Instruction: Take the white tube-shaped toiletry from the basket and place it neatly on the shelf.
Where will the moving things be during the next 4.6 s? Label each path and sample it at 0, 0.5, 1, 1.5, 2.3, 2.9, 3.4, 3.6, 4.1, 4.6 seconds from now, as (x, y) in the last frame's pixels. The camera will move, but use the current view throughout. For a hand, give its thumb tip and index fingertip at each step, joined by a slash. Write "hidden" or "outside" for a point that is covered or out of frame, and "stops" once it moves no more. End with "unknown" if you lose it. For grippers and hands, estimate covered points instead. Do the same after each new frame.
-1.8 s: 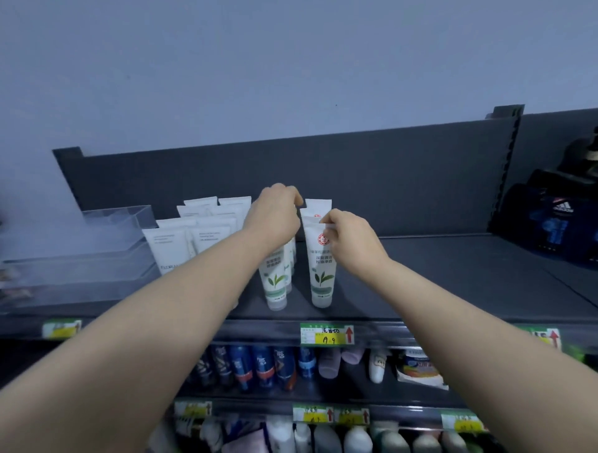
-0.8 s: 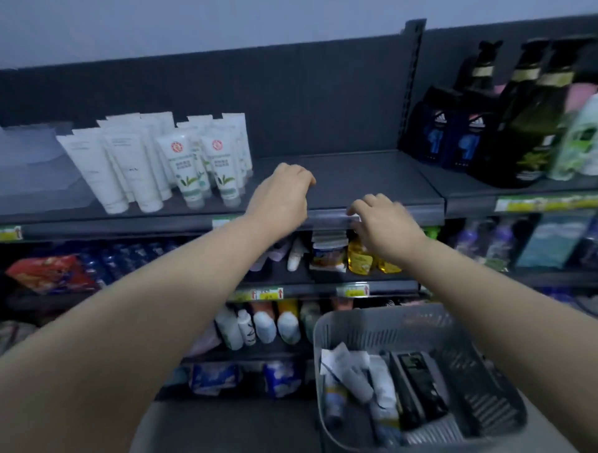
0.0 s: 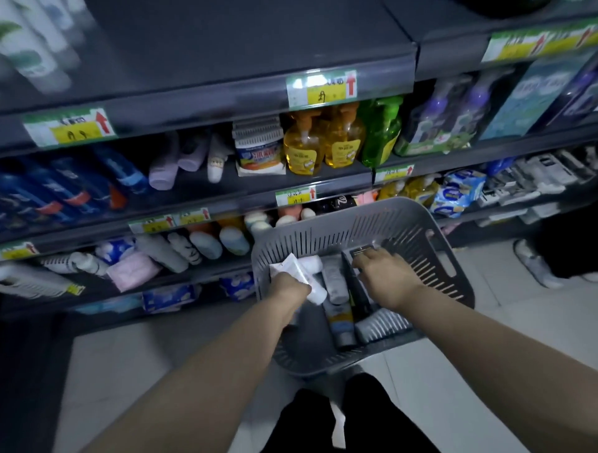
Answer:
white tube with small blue logo: (305, 280) (305, 281) (315, 303) (311, 293) (309, 288) (267, 268) (159, 100) outside outside outside
white tube with small blue logo: (335, 279) (335, 279) (334, 280) (336, 268) (351, 297) (333, 267) (268, 128) (244, 19) outside outside
left hand: (309, 288)/(299, 285) (307, 273)/(294, 279) (302, 278)/(287, 284) (302, 277)/(289, 278) (307, 276)/(294, 271) (263, 259)/(252, 238) (130, 76)/(110, 32) outside outside outside
right hand: (363, 271)/(357, 259) (342, 278)/(328, 274) (350, 271)/(333, 267) (339, 288)/(333, 269) (336, 282)/(326, 271) (334, 249)/(330, 241) (269, 75)/(253, 53) outside outside outside

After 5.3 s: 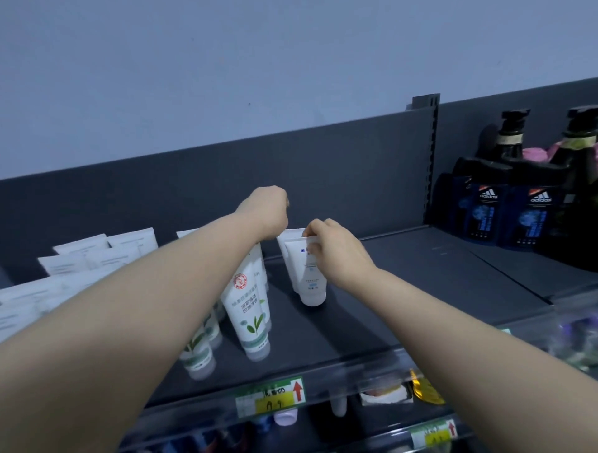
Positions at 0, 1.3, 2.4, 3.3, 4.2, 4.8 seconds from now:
white tube with small blue logo: (307, 272) (302, 254) stops
left hand: (268, 212)/(282, 213) outside outside outside outside outside
right hand: (321, 244)/(308, 236) outside outside outside outside outside

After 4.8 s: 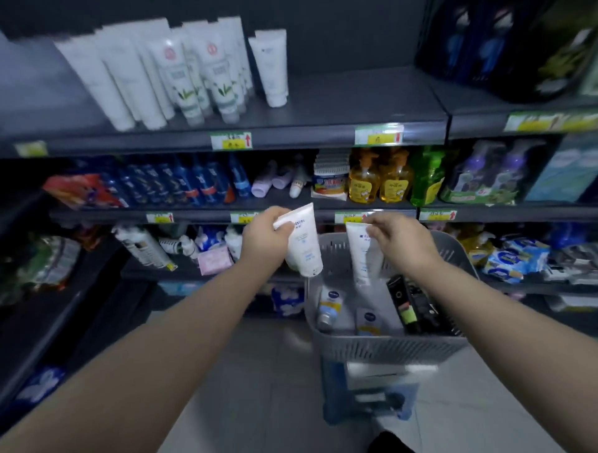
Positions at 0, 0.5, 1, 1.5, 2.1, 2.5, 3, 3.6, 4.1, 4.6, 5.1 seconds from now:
white tube with small blue logo: (303, 240) (247, 112) (272, 76) (271, 85) (267, 58) stops
white tube with small blue logo: (364, 252) (337, 139) (329, 86) (297, 79) (270, 94) stops
white and yellow Nivea tube: (329, 307) (329, 307) (329, 307) (329, 307) (329, 307) (329, 307) (329, 307) (329, 307) (329, 307) (334, 298) (347, 310)
left hand: (287, 222)/(292, 215) (226, 83)/(233, 73) (251, 44)/(264, 39) (240, 51)/(254, 24) (198, 65)/(219, 48) (217, 69)/(238, 57) (270, 107)/(289, 96) (371, 230)/(383, 222) (341, 286)/(338, 288) (338, 312)/(333, 309) (349, 317)/(334, 305)
right hand: (369, 225)/(364, 222) (345, 96)/(334, 99) (337, 40)/(327, 45) (303, 36)/(296, 42) (276, 53)/(269, 55) (269, 70)/(275, 33) (326, 130)/(332, 104) (431, 245)/(429, 232) (405, 290)/(398, 280) (372, 318)/(367, 314) (375, 338)/(371, 308)

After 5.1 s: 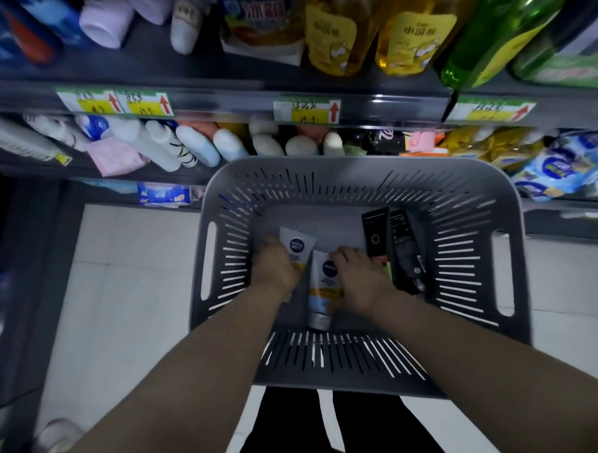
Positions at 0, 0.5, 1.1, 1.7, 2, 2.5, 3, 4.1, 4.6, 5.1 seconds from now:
white and yellow Nivea tube: (295, 257) (289, 257) (284, 249) (292, 261) (288, 248) (95, 201) hidden hidden hidden hidden
white and yellow Nivea tube: (324, 289) (319, 289) (320, 291) (337, 302) (338, 280) (333, 292) hidden hidden hidden hidden
left hand: (296, 268)/(278, 247) (285, 260)/(267, 245) (277, 250)/(263, 230) (285, 260)/(271, 241) (283, 254)/(272, 226) (75, 178)/outside unknown
right hand: (328, 304)/(331, 252) (330, 283)/(322, 243) (319, 299)/(318, 264) (355, 294)/(345, 278) (336, 280)/(333, 266) (378, 225)/(335, 214) unknown

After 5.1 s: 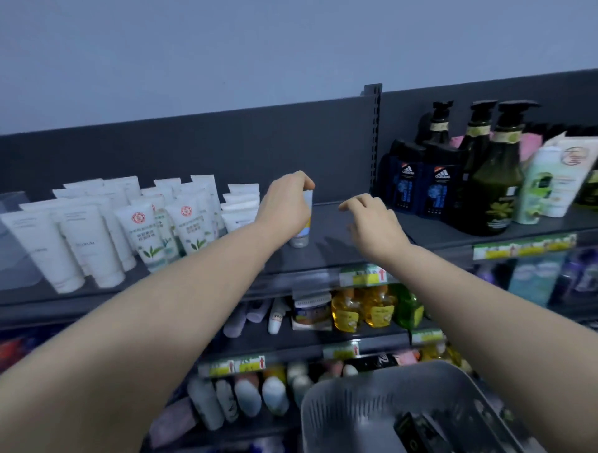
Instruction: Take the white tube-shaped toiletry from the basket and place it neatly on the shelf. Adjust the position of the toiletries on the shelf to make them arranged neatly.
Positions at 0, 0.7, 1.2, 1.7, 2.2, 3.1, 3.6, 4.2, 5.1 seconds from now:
black tube with green and orange band: (409, 435) (409, 435) (409, 435) (409, 435) outside outside (361, 400) (322, 256) (359, 202)
black tube with green and purple band: (432, 437) (432, 437) (432, 437) outside outside outside (423, 415) (432, 302) (405, 202)
left hand: (292, 202)/(308, 185) (382, 412)/(387, 426) outside outside (384, 449)/(377, 452) (353, 449)/(341, 447) (348, 385)/(339, 375) (298, 236)/(297, 227) (347, 185)/(348, 181)
right hand: (356, 223)/(343, 203) (470, 405)/(449, 385) (429, 439)/(420, 416) (414, 435)/(413, 429) (399, 448)/(387, 434) (411, 451)/(407, 434) (407, 399)/(410, 393) (414, 264)/(408, 261) (410, 180)/(404, 176)

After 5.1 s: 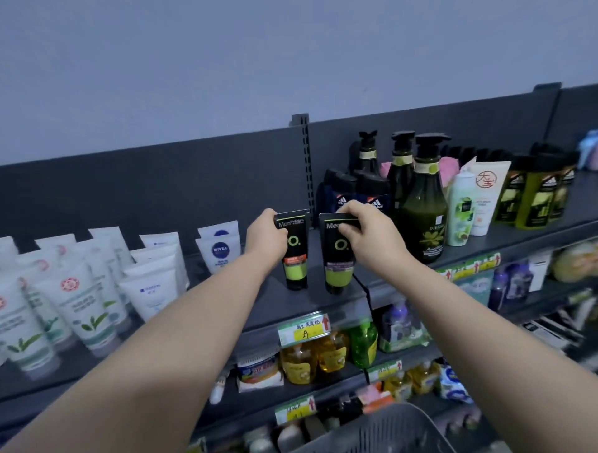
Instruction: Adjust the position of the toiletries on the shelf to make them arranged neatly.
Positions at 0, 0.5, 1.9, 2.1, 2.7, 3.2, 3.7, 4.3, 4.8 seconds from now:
white tube with small blue logo: (151, 267) (151, 267) (151, 267) (151, 267) (151, 267) (151, 267) (151, 267) (151, 267) (141, 286)
white tube with small blue logo: (152, 294) (152, 294) (152, 294) (152, 294) (152, 294) (152, 294) (152, 294) (152, 294) (136, 314)
white and yellow Nivea tube: (220, 232) (220, 232) (220, 241) (218, 248) (253, 248) (257, 238) stops
white and yellow Nivea tube: (221, 255) (221, 255) (230, 265) (233, 267) (262, 275) stops
black tube with green and orange band: (293, 248) (296, 235) (290, 232) stops
black tube with green and purple band: (338, 252) (318, 251) (303, 243) (303, 243) (303, 243) (310, 256) (315, 263) (312, 255) (312, 255)
left hand: (280, 229)/(281, 224) (285, 221)/(286, 218) (206, 230)/(216, 230) (204, 227)/(216, 230) (239, 231)/(250, 233) (239, 218)/(247, 210) (243, 224)/(249, 215) (100, 239)/(127, 230) (145, 267)/(151, 261)
right hand: (342, 223)/(336, 220) (317, 225)/(312, 223) (239, 246)/(237, 225) (236, 247)/(238, 234) (270, 247)/(266, 236) (321, 233)/(311, 210) (325, 242)/(309, 220) (211, 244)/(193, 233) (170, 274)/(168, 263)

